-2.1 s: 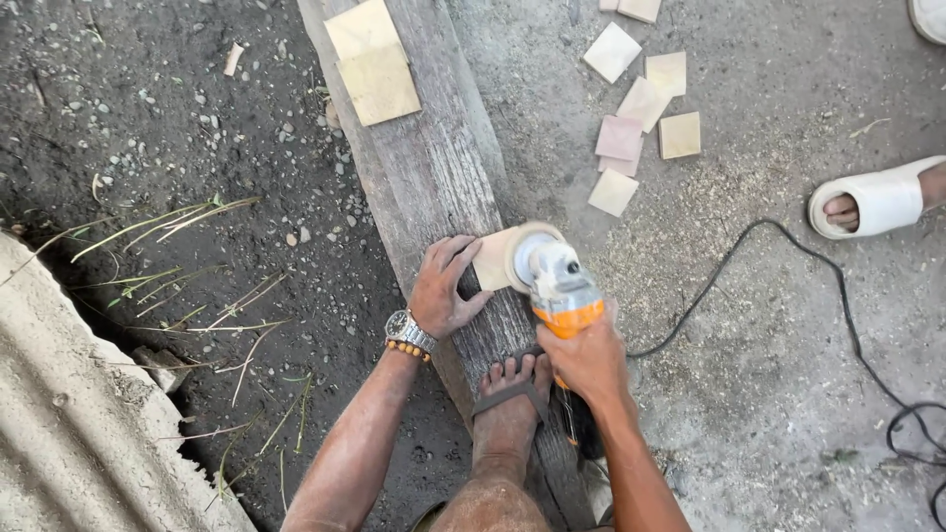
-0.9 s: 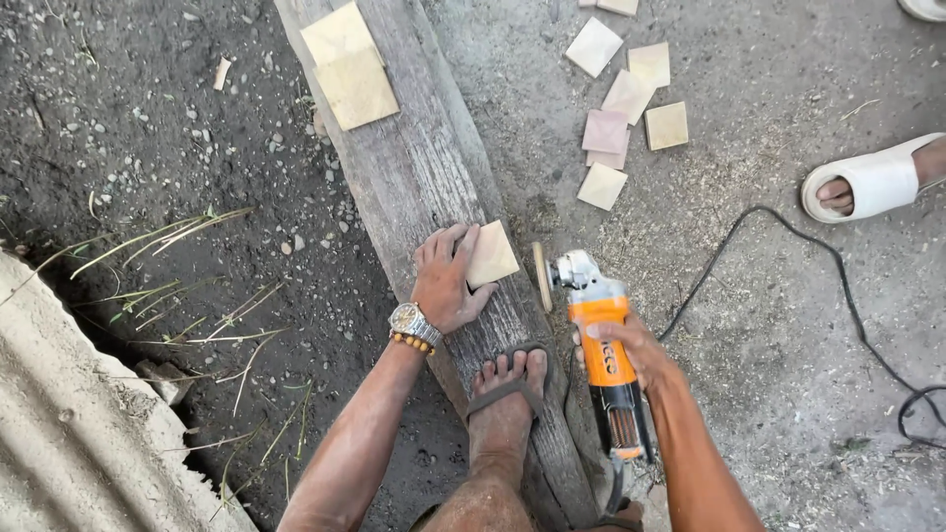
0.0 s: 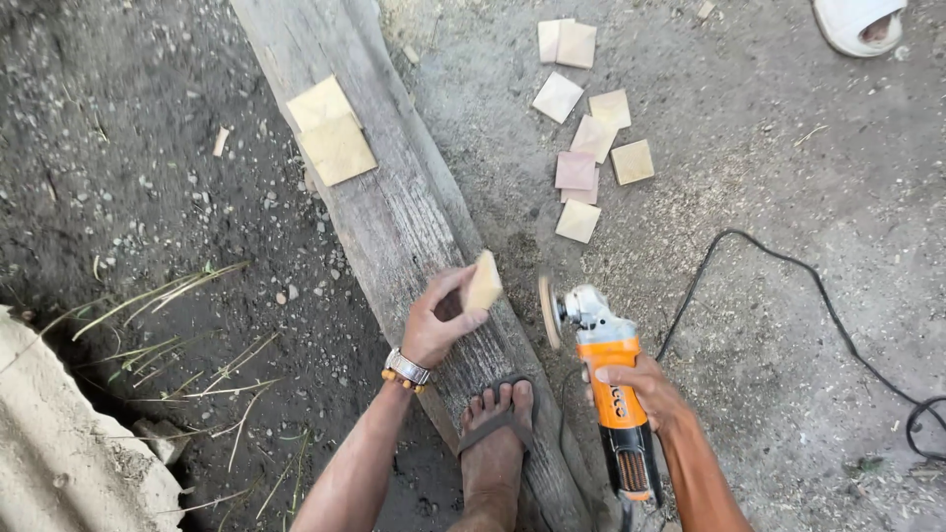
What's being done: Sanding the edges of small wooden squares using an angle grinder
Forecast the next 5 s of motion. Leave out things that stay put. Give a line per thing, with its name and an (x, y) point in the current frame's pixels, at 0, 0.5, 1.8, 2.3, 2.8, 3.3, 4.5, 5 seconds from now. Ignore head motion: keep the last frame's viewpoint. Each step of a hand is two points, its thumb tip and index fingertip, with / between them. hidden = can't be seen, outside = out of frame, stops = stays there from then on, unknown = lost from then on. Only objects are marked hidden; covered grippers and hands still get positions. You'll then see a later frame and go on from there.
orange and black angle grinder: (612, 377) (600, 344) (531, 339) (539, 347) (539, 336) (550, 349) (581, 341) (589, 364)
small pale wooden square: (483, 282) (469, 300) (467, 293) (471, 292) (473, 299) (473, 295) (476, 294) (476, 287)
left hand: (489, 320)/(473, 271) (442, 322)/(478, 286) (460, 325)/(445, 276) (460, 322)/(444, 276) (463, 330)/(450, 281) (460, 327)/(445, 280) (477, 323)/(463, 269) (473, 316)/(463, 262)
right hand: (595, 371)/(593, 357) (574, 361)/(598, 311) (499, 359)/(541, 338) (508, 366)/(549, 348) (508, 356)/(549, 337) (516, 362)/(564, 345) (567, 328)/(559, 320) (573, 352)/(564, 351)

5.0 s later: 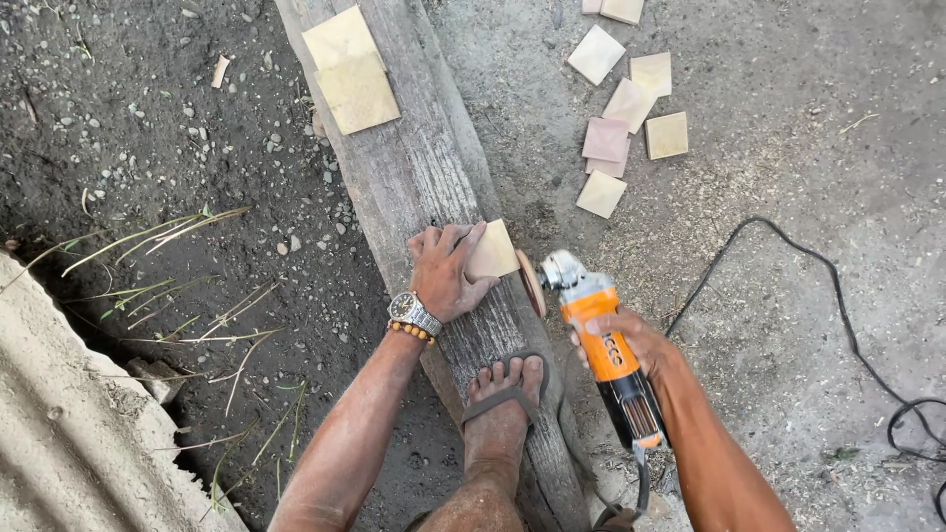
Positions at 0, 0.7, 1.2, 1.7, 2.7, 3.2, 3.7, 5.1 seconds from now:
orange and black angle grinder: (602, 338) (611, 322) (709, 373) (672, 362) (555, 328) (534, 311) (548, 320) (588, 327)
small pale wooden square: (491, 251) (510, 247) (619, 201) (576, 185) stops
small pale wooden square: (359, 95) (359, 95) (359, 95) (395, 119) (463, 256) (456, 260) (465, 263) (474, 261)
left hand: (488, 281)/(484, 224) (499, 259)/(525, 228) (624, 232)/(605, 174) (369, 133)/(370, 123) (459, 291)/(447, 235) (463, 292)/(450, 238) (462, 298)/(452, 245) (481, 290)/(467, 231)
right hand: (587, 325)/(575, 323) (579, 337)/(608, 280) (687, 373)/(696, 369) (653, 356)/(665, 345) (527, 342)/(557, 329) (497, 331)/(543, 316) (508, 335)/(557, 321) (573, 314)/(570, 304)

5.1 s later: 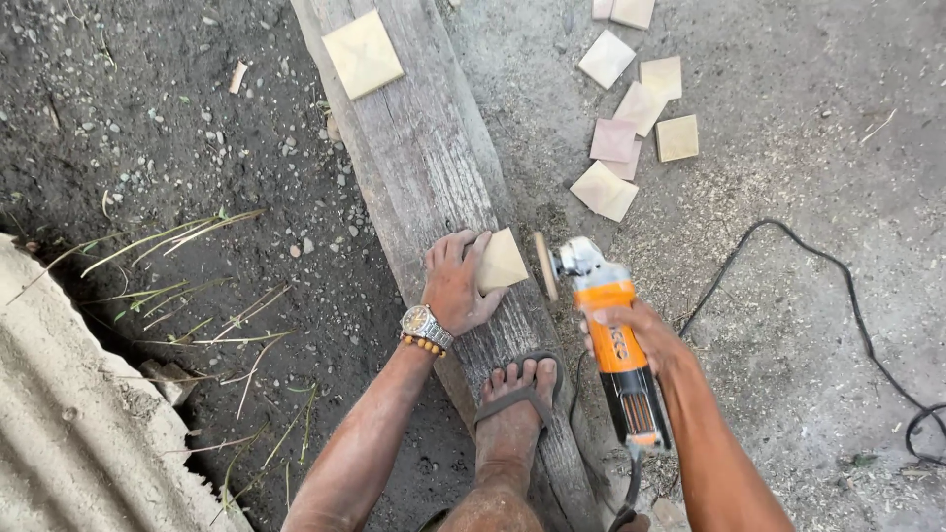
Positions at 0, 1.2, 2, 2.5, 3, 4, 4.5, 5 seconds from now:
orange and black angle grinder: (612, 330) (635, 346) (616, 333) (585, 339) (558, 326) (568, 330) (619, 348) (581, 335)
left hand: (504, 291)/(491, 232) (523, 297)/(513, 241) (517, 295)/(441, 239) (481, 305)/(469, 249) (482, 307)/(472, 253) (482, 308)/(472, 254) (495, 311)/(476, 244) (496, 304)/(479, 239)
right hand: (598, 316)/(593, 307) (619, 351)/(615, 325) (589, 343)/(605, 318) (553, 356)/(596, 342) (528, 343)/(574, 326) (534, 346)/(573, 330) (590, 349)/(609, 331) (543, 350)/(594, 330)

